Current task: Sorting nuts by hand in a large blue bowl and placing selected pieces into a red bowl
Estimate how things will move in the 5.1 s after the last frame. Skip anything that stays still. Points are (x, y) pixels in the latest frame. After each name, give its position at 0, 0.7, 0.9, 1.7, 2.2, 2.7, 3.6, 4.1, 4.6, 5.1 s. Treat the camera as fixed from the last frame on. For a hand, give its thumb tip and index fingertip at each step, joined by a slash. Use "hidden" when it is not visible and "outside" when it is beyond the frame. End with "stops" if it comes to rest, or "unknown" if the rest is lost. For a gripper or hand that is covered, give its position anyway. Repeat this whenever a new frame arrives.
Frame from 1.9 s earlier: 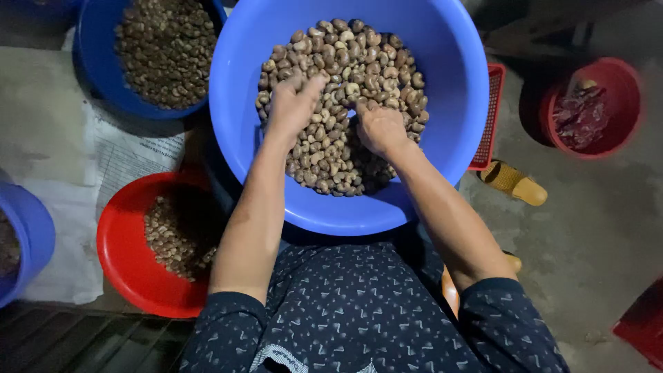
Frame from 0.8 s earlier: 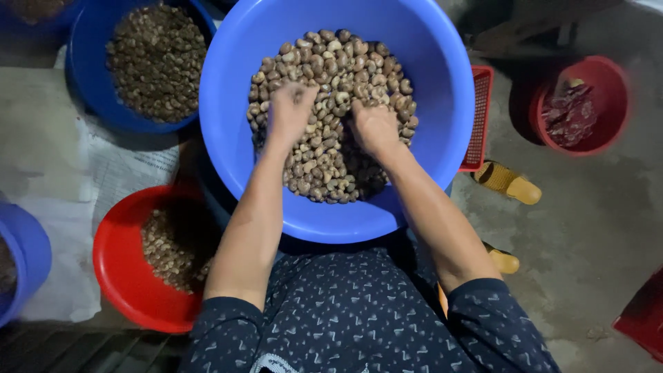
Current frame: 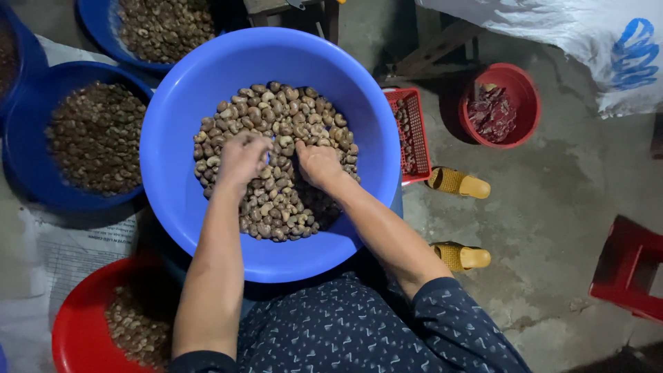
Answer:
left hand: (264, 144)/(268, 145) (273, 186)/(269, 176) (258, 160)/(250, 150) (268, 149)/(258, 140) (253, 185)/(252, 190) (261, 193)/(260, 199) (258, 161)/(257, 177) (268, 190)/(268, 198) (233, 159)/(252, 154) (251, 152)/(251, 156)
right hand: (303, 163)/(303, 151) (294, 156)/(301, 166) (310, 117)/(306, 114) (303, 124)/(315, 140) (281, 184)/(280, 170) (283, 178)/(283, 167) (287, 192)/(284, 177) (283, 172)/(281, 168) (267, 184)/(275, 189) (278, 195)/(274, 184)

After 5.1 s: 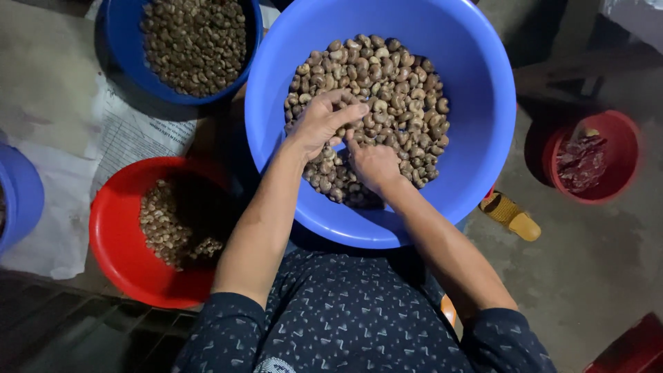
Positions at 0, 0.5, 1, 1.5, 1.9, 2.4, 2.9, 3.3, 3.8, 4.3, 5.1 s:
handful of cashew nuts: hidden (449, 132) (400, 135) (374, 134) (382, 122) (557, 177) hidden hidden hidden hidden hidden
left hand: (367, 105)/(361, 109) (359, 138)/(364, 130) (359, 142)/(359, 128) (397, 131)/(397, 123) (386, 119)/(386, 87) (379, 109)/(382, 106) (347, 160)/(342, 157) (344, 171)/(352, 169) (342, 135)/(340, 139) (346, 131)/(353, 139) (357, 146)/(344, 154)
right hand: (352, 157)/(351, 145) (460, 107)/(442, 101) (406, 104)/(392, 121) (384, 104)/(358, 114) (398, 95)/(371, 103) (596, 166)/(565, 157) (532, 163)/(520, 170) (545, 139)/(548, 128) (360, 179)/(363, 167) (368, 161)/(372, 154) (371, 156)/(369, 151)

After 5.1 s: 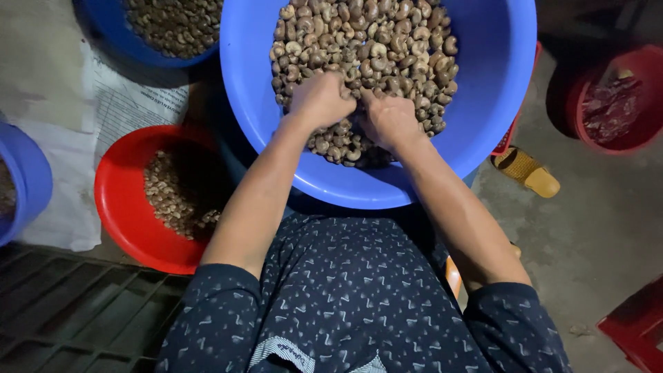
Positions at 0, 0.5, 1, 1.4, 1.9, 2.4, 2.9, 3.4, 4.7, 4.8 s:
left hand: (351, 97)/(337, 107) (371, 104)/(362, 110) (326, 109)/(346, 102) (338, 115)/(352, 119) (358, 68)/(361, 74) (359, 107)/(360, 110) (359, 113)/(371, 108) (351, 58)/(368, 65) (376, 82)/(373, 102) (372, 100)/(368, 103)
right hand: (369, 109)/(367, 104) (380, 76)/(382, 76) (452, 21)/(424, 39) (421, 31)/(428, 58) (362, 143)/(371, 125) (393, 114)/(402, 103) (397, 103)/(407, 100) (381, 126)/(391, 113) (442, 66)/(440, 90) (430, 76)/(432, 91)

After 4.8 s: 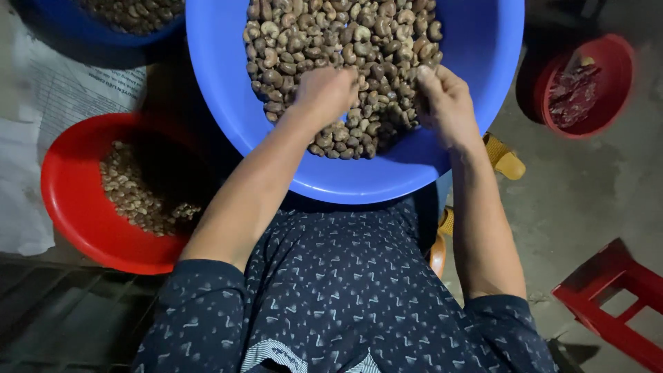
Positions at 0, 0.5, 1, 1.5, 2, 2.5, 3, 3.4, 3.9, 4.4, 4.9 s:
handful of cashew nuts: hidden hidden hidden (442, 62) (409, 69) (380, 75) (354, 81) (360, 70) (530, 80) (493, 139) hidden
left hand: (356, 91)/(351, 93) (356, 99)/(343, 100) (374, 65)/(374, 80) (368, 101)/(363, 123) (368, 76)/(368, 84) (359, 36)/(364, 53) (363, 28)/(364, 32) (355, 15)/(380, 13) (331, 92)/(338, 87) (354, 96)/(345, 100) (370, 53)/(365, 70)
right hand: (419, 69)/(421, 85) (384, 107)/(385, 99) (382, 106)/(390, 98) (462, 47)/(432, 46) (418, 52)/(414, 67) (357, 90)/(365, 54) (361, 47)/(340, 60) (373, 28)/(347, 41) (562, 52)/(538, 49) (508, 126)/(497, 125) (515, 100)/(506, 101)

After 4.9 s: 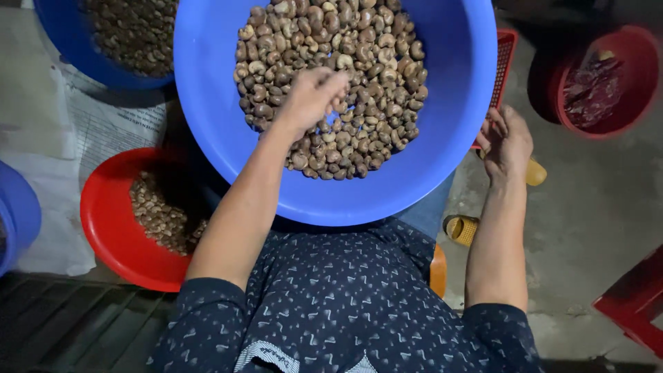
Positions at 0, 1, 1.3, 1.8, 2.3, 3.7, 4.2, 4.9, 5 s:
left hand: (346, 80)/(343, 96) (311, 46)/(319, 64) (334, 72)/(339, 77) (336, 103)/(331, 109) (328, 76)/(326, 88) (334, 69)/(332, 87) (342, 102)/(349, 106) (338, 113)/(346, 109) (343, 104)/(346, 105)
right hand: (506, 109)/(499, 111) (352, 132)/(355, 108) (350, 126)/(357, 112) (354, 123)/(359, 115) (362, 126)/(356, 113) (360, 120)/(372, 115) (368, 88)/(386, 68) (384, 82)/(388, 79) (383, 83)/(390, 82)

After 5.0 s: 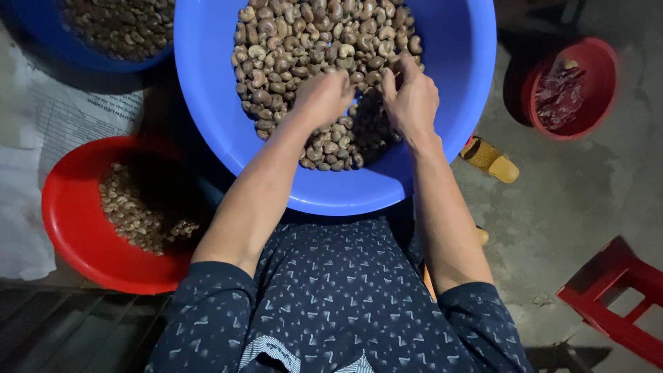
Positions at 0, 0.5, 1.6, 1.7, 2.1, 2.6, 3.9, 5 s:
handful of cashew nuts: hidden (319, 72) (306, 77) (305, 77) (288, 65) (300, 80) hidden hidden
left hand: (346, 94)/(348, 95) (338, 37)/(334, 56) (336, 69)/(334, 67) (325, 54)/(324, 53) (289, 32)/(306, 48) (318, 53)/(318, 49) (338, 80)/(336, 77) (352, 103)/(350, 106)
right hand: (388, 73)/(395, 73) (337, 111)/(331, 79) (360, 57)/(363, 67) (347, 73)/(349, 71) (311, 118)/(297, 99) (353, 51)/(351, 61) (354, 93)/(354, 97) (371, 122)/(370, 107)

